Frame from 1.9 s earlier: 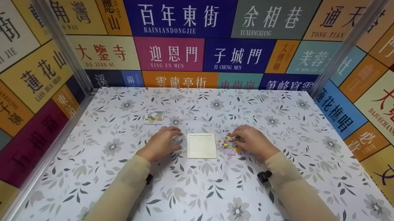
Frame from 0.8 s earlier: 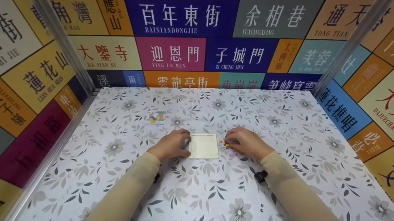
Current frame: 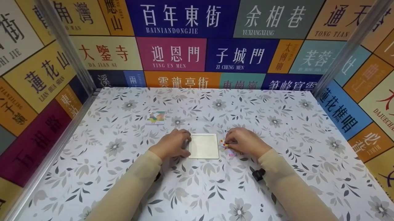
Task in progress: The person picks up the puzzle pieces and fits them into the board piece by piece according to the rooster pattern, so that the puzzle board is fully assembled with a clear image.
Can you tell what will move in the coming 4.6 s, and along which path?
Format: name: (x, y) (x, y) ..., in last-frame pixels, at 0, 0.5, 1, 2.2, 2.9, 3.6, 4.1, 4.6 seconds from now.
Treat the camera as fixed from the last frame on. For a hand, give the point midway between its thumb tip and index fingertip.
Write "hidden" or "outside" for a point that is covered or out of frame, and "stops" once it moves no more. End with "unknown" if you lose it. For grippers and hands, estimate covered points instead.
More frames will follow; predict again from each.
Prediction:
yellow and red corner puzzle piece: (225, 145) (225, 145) (223, 144) (206, 143) (200, 142) (195, 140) stops
right hand: (230, 142) (230, 143) (228, 142) (212, 141) (206, 139) (201, 137) (200, 136) (205, 137)

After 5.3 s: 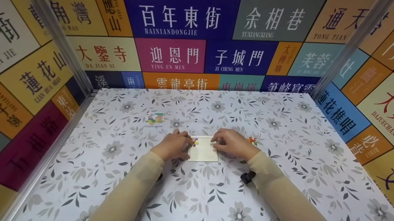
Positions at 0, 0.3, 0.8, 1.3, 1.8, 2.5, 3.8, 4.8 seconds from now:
right hand: (216, 142) (220, 143) (224, 143) (229, 143) (233, 142) (238, 143) (238, 144) (233, 142)

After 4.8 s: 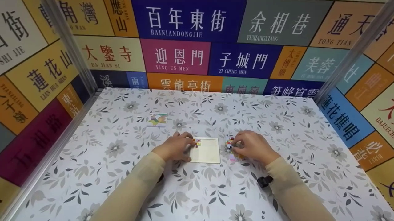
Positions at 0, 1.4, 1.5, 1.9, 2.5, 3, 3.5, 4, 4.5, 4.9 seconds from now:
blue and purple puzzle piece: (230, 146) (214, 145) (212, 145) (208, 145) (203, 143) stops
right hand: (235, 144) (221, 144) (219, 144) (216, 143) (210, 142) stops

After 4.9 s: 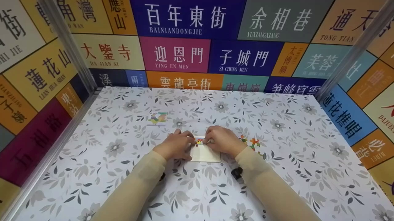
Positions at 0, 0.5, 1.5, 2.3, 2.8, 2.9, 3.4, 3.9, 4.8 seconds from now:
right hand: (210, 141) (212, 144) (232, 143) (242, 141) (248, 141) (249, 141) (255, 144) stops

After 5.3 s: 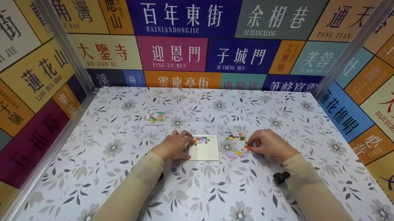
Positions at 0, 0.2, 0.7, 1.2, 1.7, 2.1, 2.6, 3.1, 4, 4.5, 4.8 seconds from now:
green and orange puzzle piece: (249, 146) (249, 146) (246, 144) (241, 142) (237, 143) (231, 143) (227, 143) (223, 143) (211, 141) stops
right hand: (252, 144) (252, 143) (250, 142) (244, 141) (240, 142) (236, 141) (232, 140) (226, 140) (216, 140) stops

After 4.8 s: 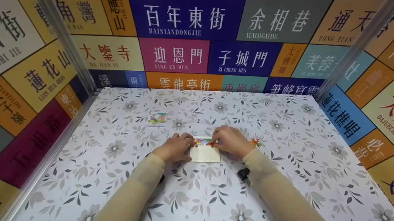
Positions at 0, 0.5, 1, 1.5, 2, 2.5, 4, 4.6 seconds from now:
right hand: (216, 142) (217, 142) (219, 141) (227, 140) (232, 140) (235, 138) stops

